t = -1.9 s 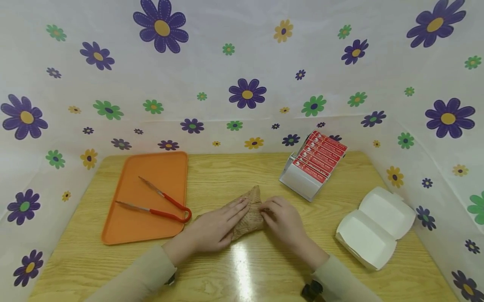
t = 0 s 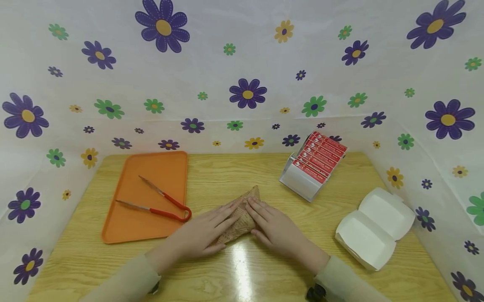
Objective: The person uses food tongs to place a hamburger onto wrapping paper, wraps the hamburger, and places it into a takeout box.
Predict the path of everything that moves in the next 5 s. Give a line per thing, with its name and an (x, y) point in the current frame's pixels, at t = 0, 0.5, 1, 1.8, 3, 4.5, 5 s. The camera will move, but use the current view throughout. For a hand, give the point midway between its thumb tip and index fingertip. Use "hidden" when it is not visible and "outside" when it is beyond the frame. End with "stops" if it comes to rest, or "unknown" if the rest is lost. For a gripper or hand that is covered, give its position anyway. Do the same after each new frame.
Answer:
left hand: (235, 227) (209, 236) (194, 234) (213, 212) (250, 199) (258, 199) (255, 192)

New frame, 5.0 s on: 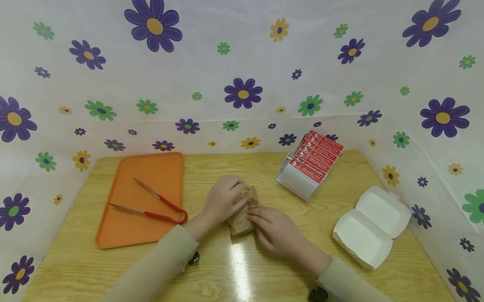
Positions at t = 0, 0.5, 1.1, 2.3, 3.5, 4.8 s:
hamburger wrapped in brown paper: (242, 217) (246, 216) (251, 217) (255, 214) hidden (257, 215)
left hand: (251, 193) (252, 209) (254, 213) (255, 214) unknown
right hand: (252, 219) (255, 215) (260, 210) (297, 166) (293, 162) (288, 178)

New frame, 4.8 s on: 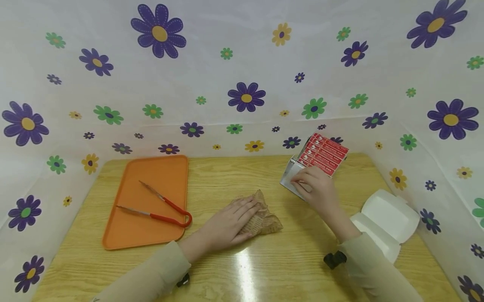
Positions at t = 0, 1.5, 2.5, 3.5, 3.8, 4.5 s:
right hand: (291, 180) (263, 192) (259, 196) (259, 194) (260, 194) (262, 207)

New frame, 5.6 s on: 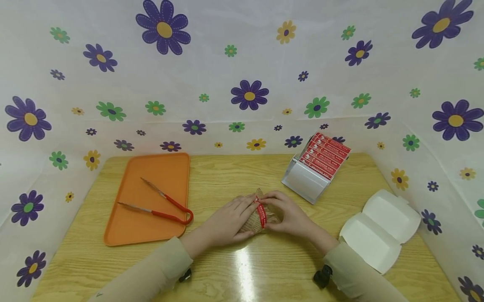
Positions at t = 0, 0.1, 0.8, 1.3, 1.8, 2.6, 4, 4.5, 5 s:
hamburger wrapped in brown paper: (256, 216) (256, 216) (248, 218) (243, 217) (240, 213) (238, 210) stops
white clamshell takeout box: (380, 230) (380, 230) (380, 230) (380, 230) (380, 230) (380, 230) (380, 232) (381, 235) (392, 216)
red sticker label: (262, 213) (262, 213) (255, 209) (249, 207) (244, 202) (242, 200) stops
left hand: (258, 215) (258, 215) (248, 212) (241, 214) (238, 212) stops
right hand: (262, 212) (262, 212) (259, 208) (259, 204) (288, 198) (376, 210) (394, 237) (403, 236) (414, 219)

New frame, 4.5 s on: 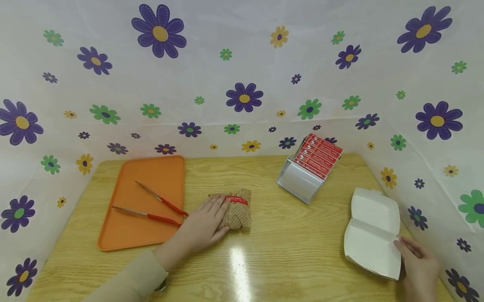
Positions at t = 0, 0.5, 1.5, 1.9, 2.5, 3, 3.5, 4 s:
hamburger wrapped in brown paper: (234, 211) (233, 210) (230, 210) (229, 210) (226, 210) (224, 210) stops
white clamshell takeout box: (373, 232) (383, 213) (308, 186) (279, 196) (265, 203) stops
red sticker label: (237, 200) (236, 199) (233, 199) (231, 199) (228, 199) (227, 199) stops
right hand: (394, 232) (404, 216) (328, 183) (299, 189) (284, 196) (284, 198) (266, 195) (237, 205)

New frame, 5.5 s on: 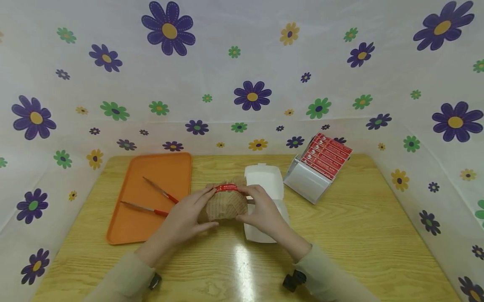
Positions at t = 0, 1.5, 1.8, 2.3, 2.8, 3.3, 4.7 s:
hamburger wrapped in brown paper: (226, 202) (264, 219) (266, 220) (268, 221) (264, 221) (265, 222) (255, 213)
white clamshell takeout box: (267, 201) (263, 201) (266, 202) (266, 202) (263, 202) (263, 202) (254, 195)
red sticker label: (226, 188) (265, 206) (268, 208) (269, 208) (265, 209) (266, 209) (257, 201)
left hand: (220, 205) (256, 215) (259, 216) (259, 217) (254, 215) (255, 217) (247, 209)
right hand: (239, 201) (276, 221) (277, 218) (280, 216) (274, 215) (277, 218) (267, 208)

